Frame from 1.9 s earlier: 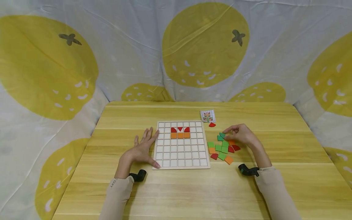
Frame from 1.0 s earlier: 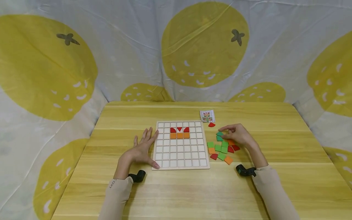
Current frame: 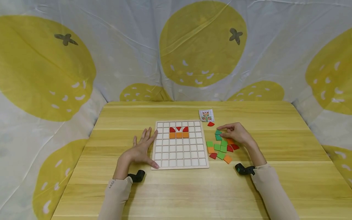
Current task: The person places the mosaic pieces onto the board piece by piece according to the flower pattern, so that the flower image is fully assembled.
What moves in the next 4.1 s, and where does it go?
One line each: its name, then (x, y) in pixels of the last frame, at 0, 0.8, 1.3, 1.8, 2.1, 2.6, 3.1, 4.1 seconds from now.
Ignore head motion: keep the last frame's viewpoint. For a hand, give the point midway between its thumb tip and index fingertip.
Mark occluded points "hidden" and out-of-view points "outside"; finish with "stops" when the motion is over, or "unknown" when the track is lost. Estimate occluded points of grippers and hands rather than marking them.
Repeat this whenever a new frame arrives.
teal quarter-circle tile: (218, 133) (217, 132) (209, 133) (187, 141) stops
right hand: (216, 133) (214, 133) (204, 134) (183, 142) (182, 141) (182, 141) (199, 136) (208, 139)

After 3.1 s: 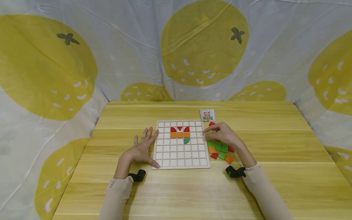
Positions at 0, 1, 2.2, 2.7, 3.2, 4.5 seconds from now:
orange square tile: (212, 150) (212, 143) (212, 142) (212, 141) (212, 141) (186, 140)
green square tile: (211, 144) (211, 137) (209, 133) stops
right hand: (200, 136) (209, 139) (210, 143) (210, 143) (210, 143) (184, 141)

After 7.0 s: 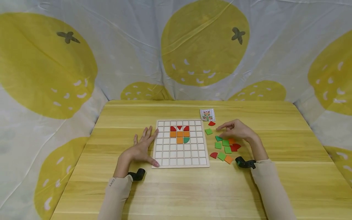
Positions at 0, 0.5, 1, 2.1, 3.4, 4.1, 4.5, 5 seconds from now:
teal quarter-circle tile: (218, 138) (217, 136) (216, 131) (213, 131) (174, 141) stops
green square tile: (225, 142) (223, 139) (223, 137) hidden (223, 136) stops
right hand: (215, 134) (216, 135) (215, 133) (210, 134) (171, 143) (171, 141) (171, 141) (192, 132)

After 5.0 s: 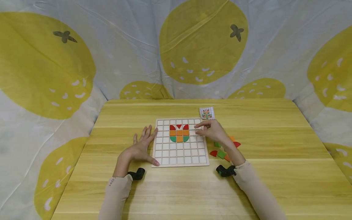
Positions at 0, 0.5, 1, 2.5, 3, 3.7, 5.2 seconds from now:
green square tile: (207, 130) (207, 130) (208, 131) (181, 145) (180, 143) stops
green square tile: (222, 134) (222, 134) (222, 134) (222, 134) (222, 134) hidden (211, 132)
right hand: (192, 131) (207, 130) (205, 132) (178, 147) (177, 145) (204, 135) (209, 134)

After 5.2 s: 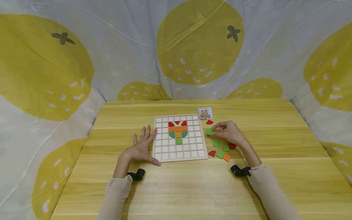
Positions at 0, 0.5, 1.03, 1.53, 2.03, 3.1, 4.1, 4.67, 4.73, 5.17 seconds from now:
green square tile: (209, 132) (184, 145) (181, 147) stops
red quarter-circle tile: (210, 122) (210, 122) (210, 122) (210, 122) (210, 122) (209, 123) (208, 129) (206, 129) (205, 128) (190, 135)
right hand: (208, 134) (182, 146) (179, 149) (177, 149) (177, 147) (207, 123) (207, 129) (204, 129) (203, 129) (189, 136)

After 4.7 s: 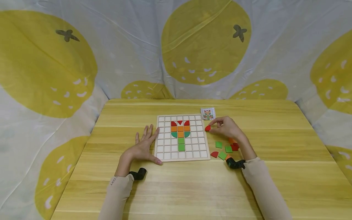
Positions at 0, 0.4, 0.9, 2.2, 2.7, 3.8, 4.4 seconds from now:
green square tile: (219, 145) (219, 145) (219, 145) (219, 145) (219, 144) (209, 135) (196, 140)
red quarter-circle tile: (208, 128) (193, 135) (189, 141) stops
right hand: (206, 130) (191, 136) (187, 141) (202, 132) (216, 143) (207, 137) (194, 141)

